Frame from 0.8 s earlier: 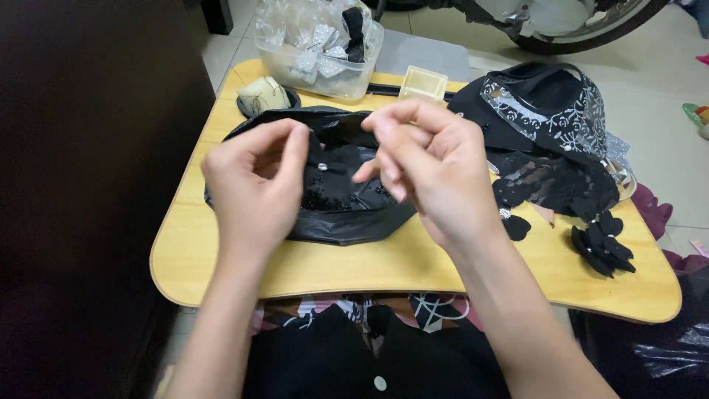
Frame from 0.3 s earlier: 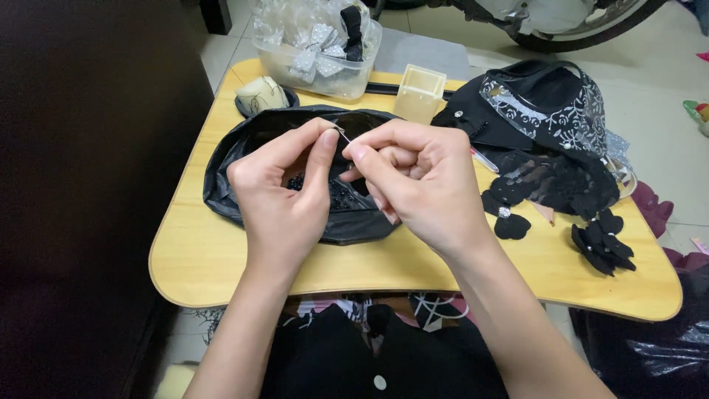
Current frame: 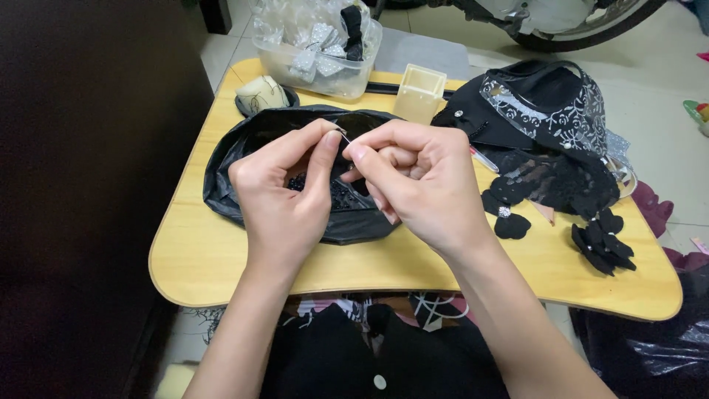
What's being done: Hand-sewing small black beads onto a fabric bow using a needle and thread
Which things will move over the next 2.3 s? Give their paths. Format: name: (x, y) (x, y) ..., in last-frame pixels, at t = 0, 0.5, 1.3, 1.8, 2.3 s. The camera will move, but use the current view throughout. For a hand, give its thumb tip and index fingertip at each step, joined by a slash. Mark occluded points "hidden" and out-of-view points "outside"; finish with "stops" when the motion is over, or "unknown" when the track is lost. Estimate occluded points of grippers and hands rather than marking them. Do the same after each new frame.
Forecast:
left hand: (330, 139)/(333, 125) (331, 142)/(337, 132) (332, 141)/(335, 130) (357, 168)/(364, 149) (326, 175)/(340, 161)
right hand: (358, 156)/(350, 165) (359, 156)/(353, 167) (355, 147)/(350, 149) (366, 146)/(356, 142) (519, 69)/(502, 79)

